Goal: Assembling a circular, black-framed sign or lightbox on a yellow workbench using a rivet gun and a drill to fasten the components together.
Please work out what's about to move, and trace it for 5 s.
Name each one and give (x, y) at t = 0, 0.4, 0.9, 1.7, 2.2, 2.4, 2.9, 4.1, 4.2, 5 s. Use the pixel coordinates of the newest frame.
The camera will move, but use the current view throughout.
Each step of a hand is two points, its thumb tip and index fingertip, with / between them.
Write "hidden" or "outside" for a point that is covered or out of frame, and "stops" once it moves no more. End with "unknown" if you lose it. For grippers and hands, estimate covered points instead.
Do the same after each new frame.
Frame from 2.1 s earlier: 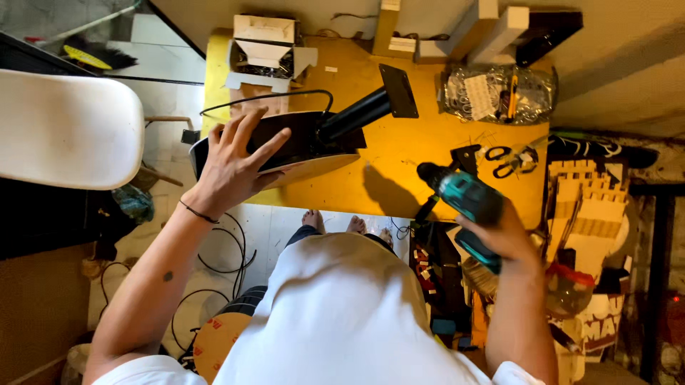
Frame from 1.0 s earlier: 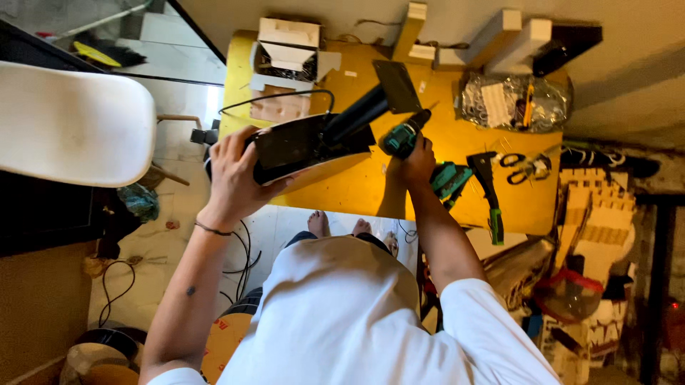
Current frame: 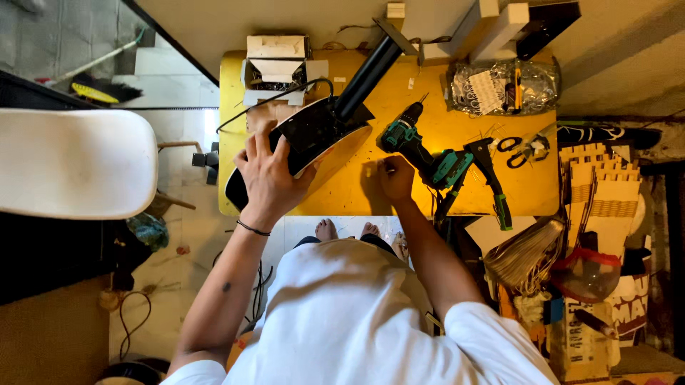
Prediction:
round black-framed lightbox with mounting arm: (302, 141) (300, 143) (294, 147) (288, 153) (283, 159) (285, 158) (275, 171) (260, 172) (265, 169) (285, 154)
left hand: (313, 171)/(291, 138) (324, 166)/(305, 134) (322, 167)/(305, 135) (311, 172)/(291, 144) (286, 191)/(241, 140) (287, 187)/(246, 139) (268, 204)/(218, 160) (259, 202)/(215, 164) (265, 199)/(222, 162) (297, 178)/(271, 138)
right hand: (379, 161)/(383, 163) (354, 144)/(349, 142) (344, 128)/(342, 130) (382, 126)/(385, 127) (338, 159)/(332, 144) (333, 176)/(330, 169) (367, 113)/(367, 109) (293, 81)/(297, 83) (288, 80)/(290, 82) (386, 117)/(390, 121)

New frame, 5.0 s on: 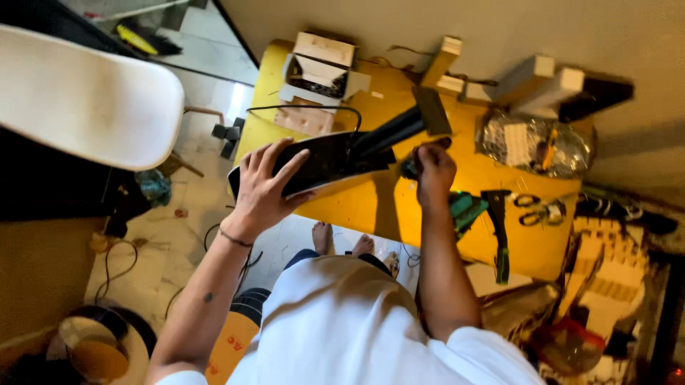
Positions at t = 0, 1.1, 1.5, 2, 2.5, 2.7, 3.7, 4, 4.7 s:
round black-framed lightbox with mounting arm: (310, 166) (337, 183) (314, 187) (323, 182) (334, 184) (335, 181) (326, 183) stops
black rivet gun with green handles: (495, 221) (495, 221) (495, 221) (495, 221) (493, 219) (492, 218) (516, 262) (442, 248) (436, 239)
left hand: (315, 191)/(302, 148) (345, 207)/(358, 175) (323, 210)/(335, 179) (341, 210)/(368, 194) (355, 205)/(377, 191) (356, 206)/(374, 192) (353, 205)/(375, 189) (366, 205)/(377, 189) (354, 204)/(375, 189)
right hand: (415, 146)/(418, 151) (393, 194)/(390, 195) (365, 198)/(363, 199) (376, 207)/(378, 200) (460, 222)/(501, 210) (464, 229)/(509, 212) (516, 259)/(544, 256) (439, 273)/(420, 235) (438, 263)/(416, 229)

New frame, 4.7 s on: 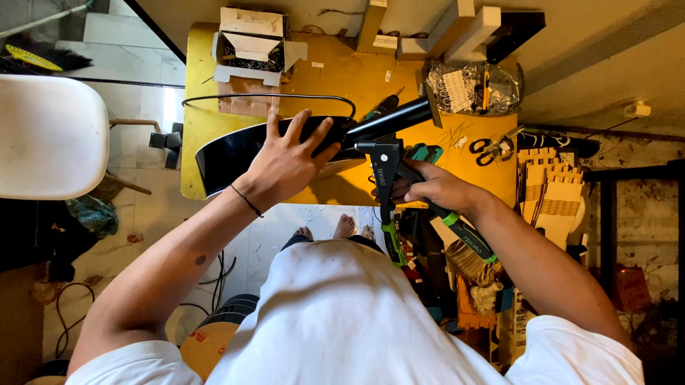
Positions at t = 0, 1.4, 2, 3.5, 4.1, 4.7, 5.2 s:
black rivet gun with green handles: (401, 187) (385, 191) (389, 182) stops
right hand: (408, 204)/(381, 178) (400, 207)/(390, 193) (380, 216)/(377, 205) (386, 185)/(393, 173) (399, 201)/(393, 192) (374, 195)/(384, 182) (372, 195)/(377, 186)

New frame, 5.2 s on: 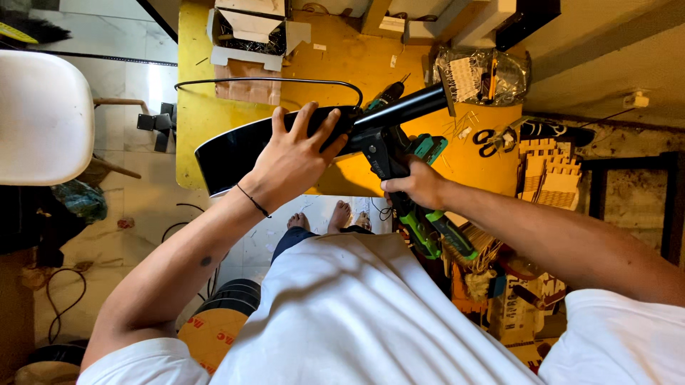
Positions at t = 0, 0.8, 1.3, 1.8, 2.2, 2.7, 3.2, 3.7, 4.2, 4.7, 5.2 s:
round black-framed lightbox with mounting arm: (276, 147) (277, 146) (280, 145) (291, 145) (296, 145) (297, 143) (282, 149) (257, 163) (248, 156) (238, 154) (238, 152)
black rivet gun with green handles: (402, 179) (402, 172) (444, 225) (482, 163) (474, 155) (458, 169) stops
left hand: (328, 160)/(341, 141) (326, 162)/(338, 126) (311, 168)/(331, 145) (316, 166)/(319, 127) (309, 168)/(309, 121) (301, 164)/(299, 121) (305, 184)/(236, 118) (298, 167)/(202, 193) (296, 163)/(209, 183) (296, 165)/(211, 179) (303, 165)/(216, 179)
right hand: (379, 191)/(383, 180) (380, 181)/(393, 175) (423, 232)/(427, 223) (460, 165)/(479, 160) (446, 152)/(473, 150) (427, 106)/(443, 89) (302, 146)/(271, 123) (303, 149)/(268, 140) (295, 152)/(257, 132) (294, 156)/(260, 132) (296, 160)/(267, 135)

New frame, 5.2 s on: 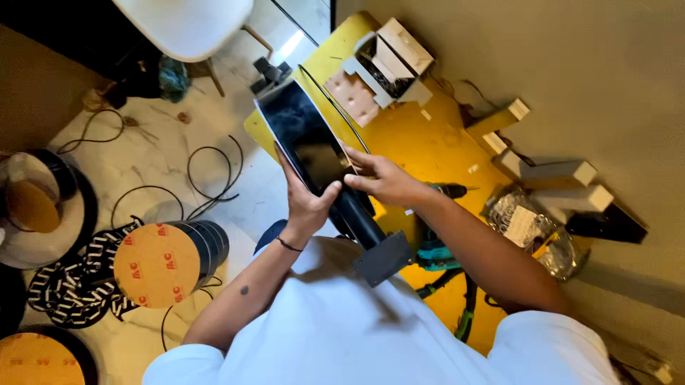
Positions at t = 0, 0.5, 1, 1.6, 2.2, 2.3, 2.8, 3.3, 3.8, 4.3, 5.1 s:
round black-framed lightbox with mounting arm: (308, 141) (310, 142) (310, 150) (324, 156) (338, 162) (340, 165) (334, 154) (329, 159) (323, 163) (319, 162) (311, 159)
teal and black cordless drill: (437, 227) (437, 227) (437, 227) (438, 217) (461, 229) (480, 244) (526, 341) (434, 294) (420, 276) (420, 276) (407, 267)
left hand: (344, 189)/(277, 146) (345, 184)/(281, 149) (329, 180)/(338, 151) (331, 190)/(365, 156) (330, 189)/(381, 160) (330, 190)/(381, 168) (345, 179)/(386, 178) (338, 188)/(371, 192) (342, 194)/(365, 195) (337, 196)/(360, 197) (326, 196)/(353, 198)
right hand: (343, 181)/(339, 147) (351, 178)/(344, 146) (354, 177)/(347, 150) (434, 196)/(453, 183) (449, 225)/(465, 219) (463, 240)/(480, 234) (506, 337)/(547, 331) (411, 293)/(410, 296) (400, 269)/(401, 269) (404, 268)/(404, 266) (387, 256)/(391, 263)

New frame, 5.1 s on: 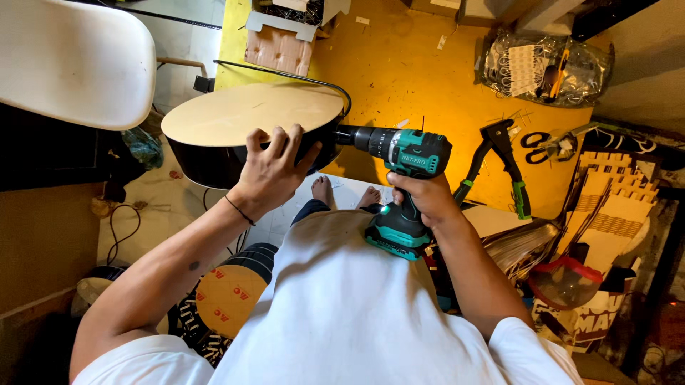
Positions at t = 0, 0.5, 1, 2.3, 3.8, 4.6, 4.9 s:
round black-framed lightbox with mounting arm: (254, 134) (252, 134) (251, 135) (252, 136) (253, 139) (238, 137) (239, 155)
teal and black cordless drill: (407, 174) (408, 173) (409, 173) (409, 174) (409, 176) (504, 166) (467, 124)
left hand: (294, 159)/(317, 144) (292, 159)/(317, 143) (294, 158)/(317, 144) (299, 158)/(319, 146) (300, 161)/(323, 148) (287, 161)/(307, 155) (272, 185)/(290, 180)
right hand: (387, 177)/(394, 180) (386, 172)/(392, 176) (387, 172)/(392, 176) (388, 173)/(391, 180) (388, 175)/(393, 178) (486, 177)/(482, 150) (451, 140)/(462, 111)

